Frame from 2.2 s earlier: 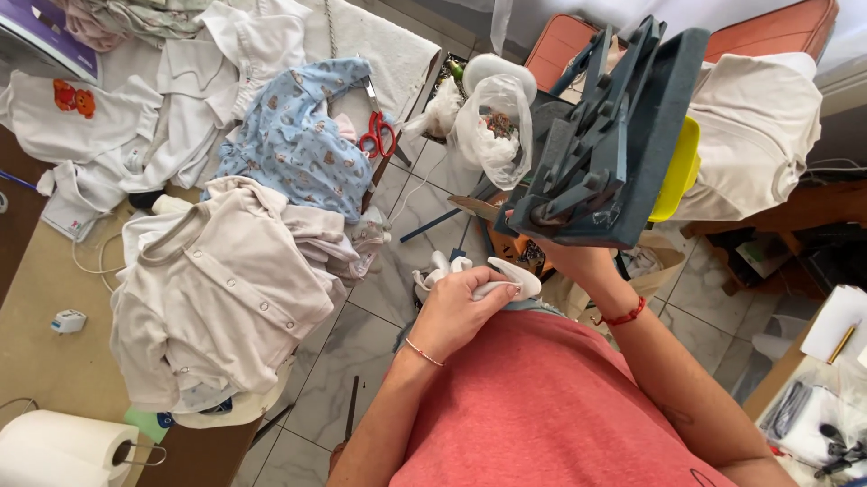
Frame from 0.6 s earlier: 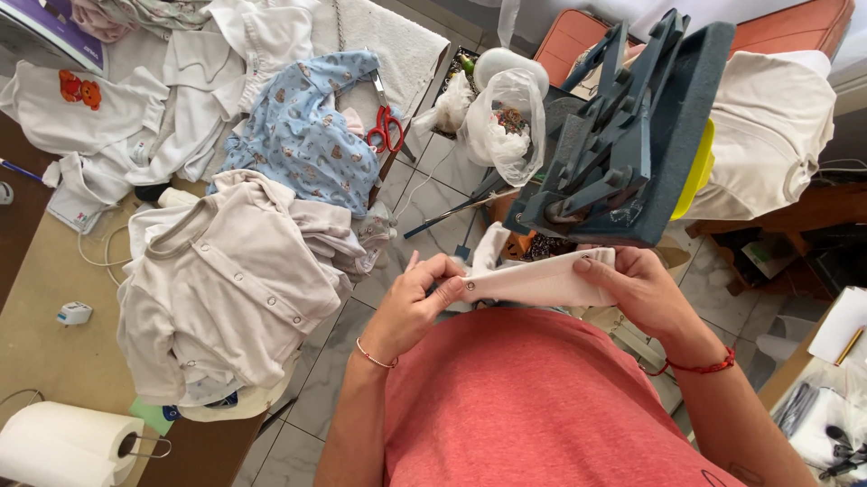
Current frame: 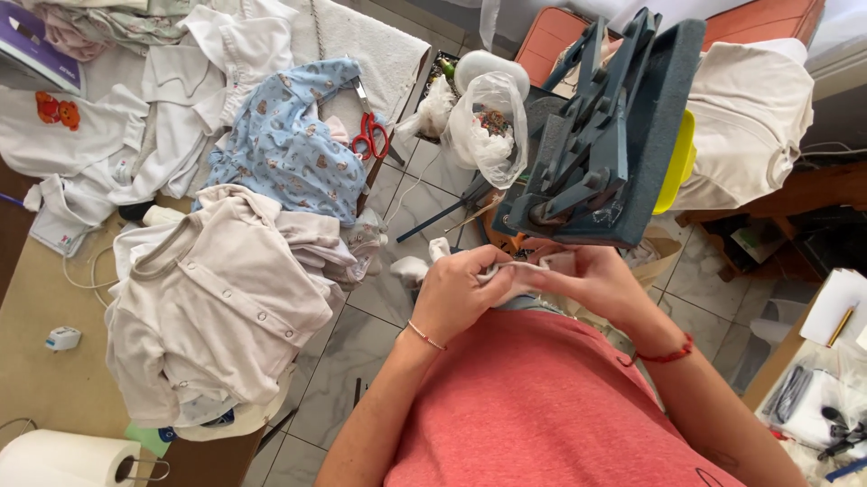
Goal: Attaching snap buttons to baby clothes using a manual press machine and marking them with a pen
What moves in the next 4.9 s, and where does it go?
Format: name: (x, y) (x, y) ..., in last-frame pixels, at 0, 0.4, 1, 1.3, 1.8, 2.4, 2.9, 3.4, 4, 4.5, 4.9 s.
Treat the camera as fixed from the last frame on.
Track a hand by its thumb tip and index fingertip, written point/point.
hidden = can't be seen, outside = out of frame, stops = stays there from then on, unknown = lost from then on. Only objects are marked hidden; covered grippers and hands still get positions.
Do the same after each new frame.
cream baby jacket with snap buttons: (512, 275) (499, 238) (450, 208) (441, 211) (460, 220) (507, 261) (478, 250) (470, 252) (468, 263) (477, 264) (480, 266)
left hand: (511, 268)/(511, 262) (501, 219)/(501, 222) (490, 211)/(487, 214) (491, 210)/(490, 212) (493, 208)/(493, 210) (454, 263)/(438, 270) (482, 270)/(455, 293) (471, 262)/(454, 285) (468, 269)/(462, 286) (472, 273)/(463, 292) (480, 273)/(457, 298)
right hand: (531, 275)/(527, 253) (553, 226)/(535, 209) (537, 224)/(530, 213) (538, 219)/(536, 210) (531, 219)/(534, 207) (596, 244)/(603, 248) (603, 173)/(608, 169) (574, 190)/(579, 190) (537, 222)/(530, 220) (574, 190)/(571, 183) (629, 189)/(629, 187)

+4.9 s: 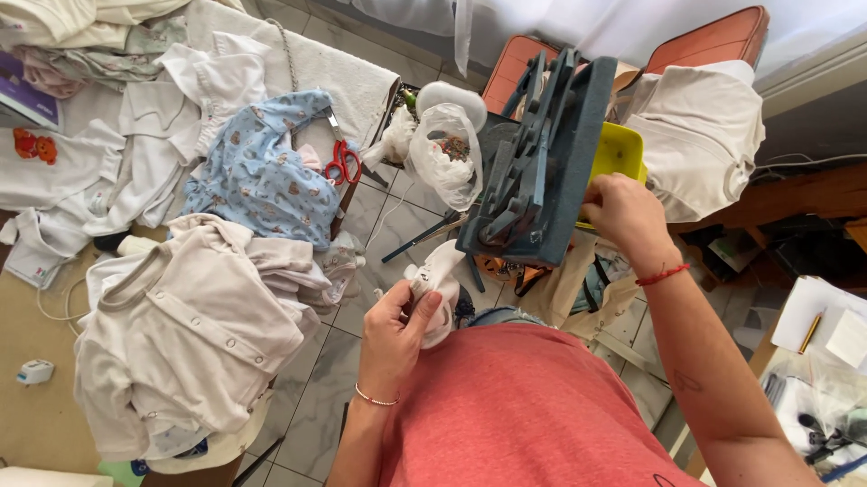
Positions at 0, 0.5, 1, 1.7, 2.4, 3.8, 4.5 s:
cream baby jacket with snap buttons: (435, 288) (428, 292) (422, 297) (403, 314) (85, 362) (185, 340) (202, 341)
left hand: (435, 295)/(413, 320) (427, 297)/(421, 317) (424, 301)/(416, 322) (417, 358)/(401, 371) outside (133, 403)/(150, 402) (134, 365)/(112, 368)
right hand: (585, 209)/(585, 208) (583, 204)/(579, 206) (491, 228)/(493, 220) (451, 336)/(430, 299) (117, 236)/(124, 252) (287, 247)/(287, 250) (264, 255)/(263, 247)

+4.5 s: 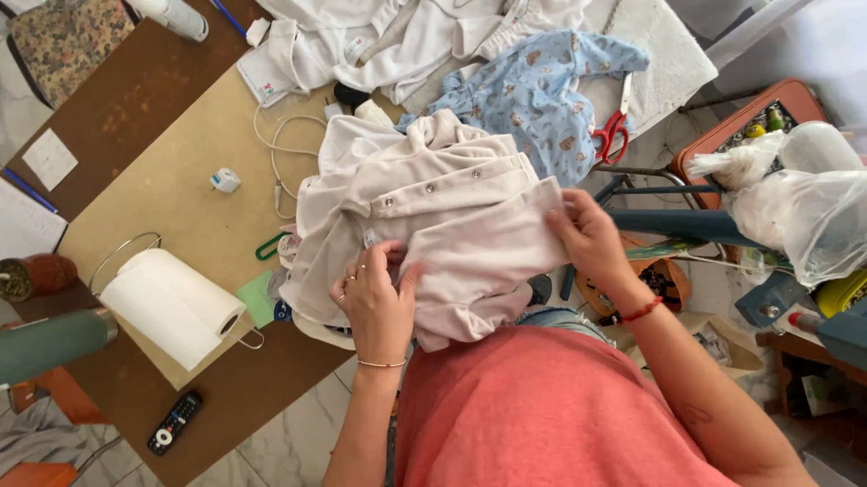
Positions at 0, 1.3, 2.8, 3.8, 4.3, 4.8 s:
cream baby jacket with snap buttons: (474, 264) (456, 235) (464, 233) (457, 220) stops
blue pen with white cap: (229, 18) (229, 18) (229, 18) (229, 18) outside (448, 183)
left hand: (428, 261)/(399, 250) (391, 233)/(407, 237) (402, 235)/(387, 245) (261, 110)/(263, 121) outside/(224, 4) (430, 172)/(434, 175)
right hand: (557, 208)/(554, 196) (550, 179)/(538, 179) (560, 174)/(558, 167) (557, 164)/(565, 148) (596, 276)/(587, 252) (488, 217)/(473, 168)

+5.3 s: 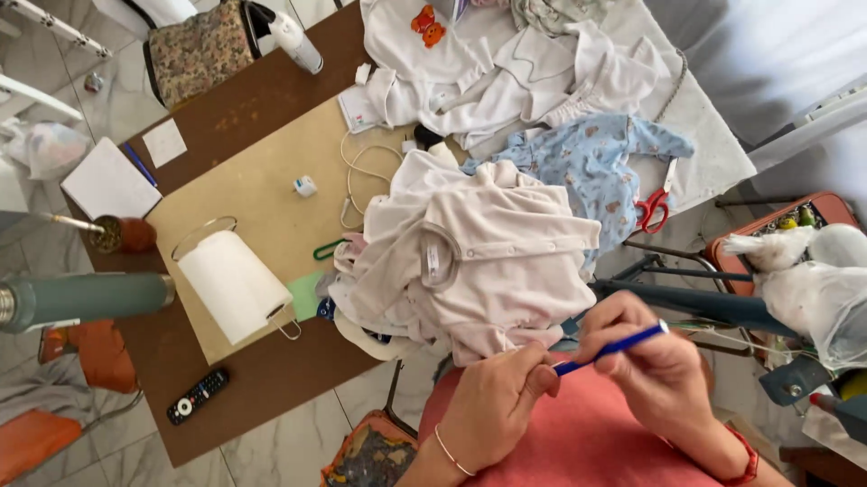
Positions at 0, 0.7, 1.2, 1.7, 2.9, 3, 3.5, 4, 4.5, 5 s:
blue pen with white cap: (610, 349) (548, 351) (543, 350) (512, 255) (486, 234) (536, 215) (526, 223) (523, 224) (521, 226) (487, 249)
left hand: (550, 364)/(548, 385) (542, 363)/(528, 343) (546, 363)/(524, 346) (455, 272)/(440, 267) (460, 259)/(461, 265) (461, 257)/(460, 263) stops
right hand: (611, 355)/(589, 348) (590, 338)/(566, 333) (573, 347)/(565, 341) (502, 264)/(507, 250) (482, 234)/(475, 228) (514, 208)/(490, 220) (489, 237)/(490, 238) (483, 239)/(486, 241) (486, 238)/(488, 239) (476, 250)/(466, 229)

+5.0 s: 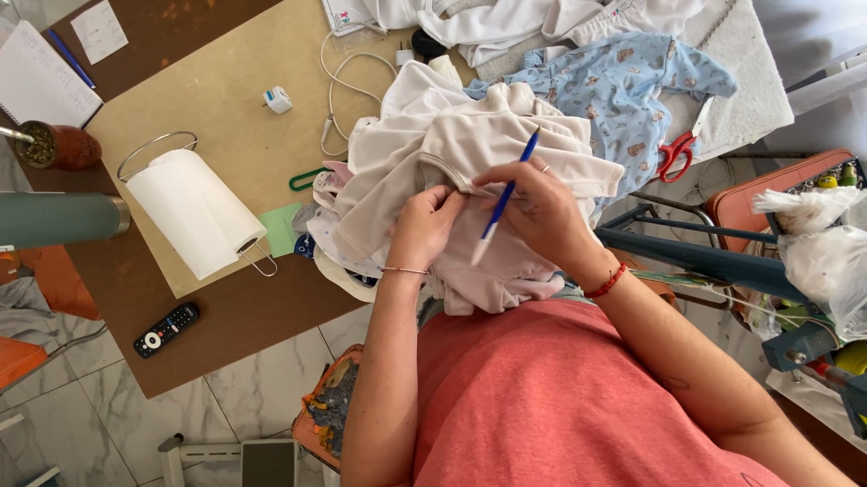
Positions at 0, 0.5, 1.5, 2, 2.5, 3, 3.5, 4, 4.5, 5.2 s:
cream baby jacket with snap buttons: (496, 210) (497, 211) (495, 210) (497, 209) (483, 202) (419, 173) (410, 197) (414, 207) (412, 199) (472, 194)
blue pen with white cap: (505, 195) (551, 160) (548, 161) (564, 183) (542, 80) (316, 31) (250, 196) (257, 200) (234, 95) (506, 197)
left hand: (465, 194)/(468, 204) (468, 192)/(469, 203) (467, 193)/(470, 201) (467, 195)/(469, 203) (456, 197)/(458, 204) (441, 192)/(443, 202) (434, 188)/(437, 201) (437, 192)/(442, 198) (428, 192)/(437, 197) (465, 200)/(464, 197)
right hand: (490, 195)/(480, 167) (500, 175)/(492, 184) (496, 173)/(491, 186) (515, 167)/(499, 167) (494, 64)/(495, 54) (306, 58)/(311, 67) (252, 208)/(249, 214) (256, 210)/(258, 215) (219, 132)/(205, 129) (495, 184)/(487, 166)

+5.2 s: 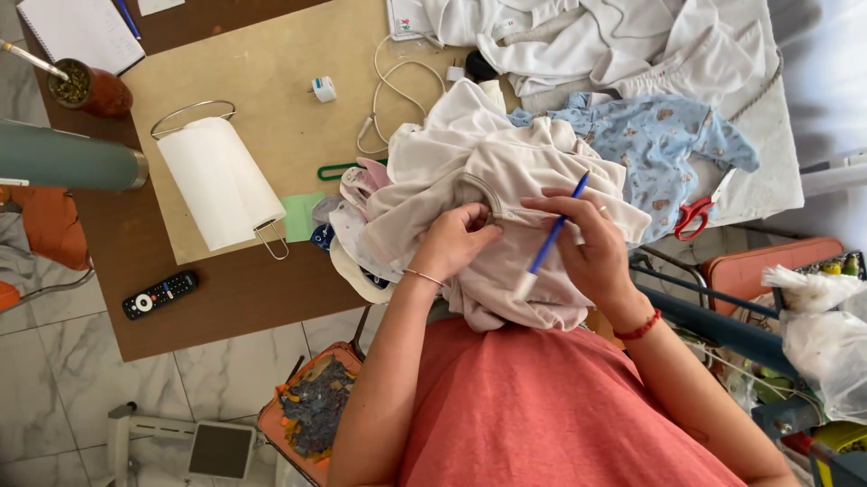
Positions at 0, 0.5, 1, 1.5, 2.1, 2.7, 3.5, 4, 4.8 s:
blue pen with white cap: (553, 235) (539, 237) (604, 213) (598, 212) (602, 218) (549, 246) (589, 195) (585, 193) (552, 229)
left hand: (502, 228)/(499, 224) (504, 227)/(499, 230) (507, 218)/(499, 227) (487, 188)/(490, 219) (500, 217)/(492, 236) (510, 233)/(493, 239) (506, 207)/(494, 232) (499, 212)/(496, 226) (495, 193)/(493, 214)
right hand: (543, 221)/(541, 203) (513, 219)/(528, 217) (554, 218)/(544, 219) (543, 218)/(538, 220) (543, 220)/(541, 220) (521, 226)/(529, 209) (545, 201)/(535, 203) (541, 199)/(533, 204) (525, 212)/(537, 207)

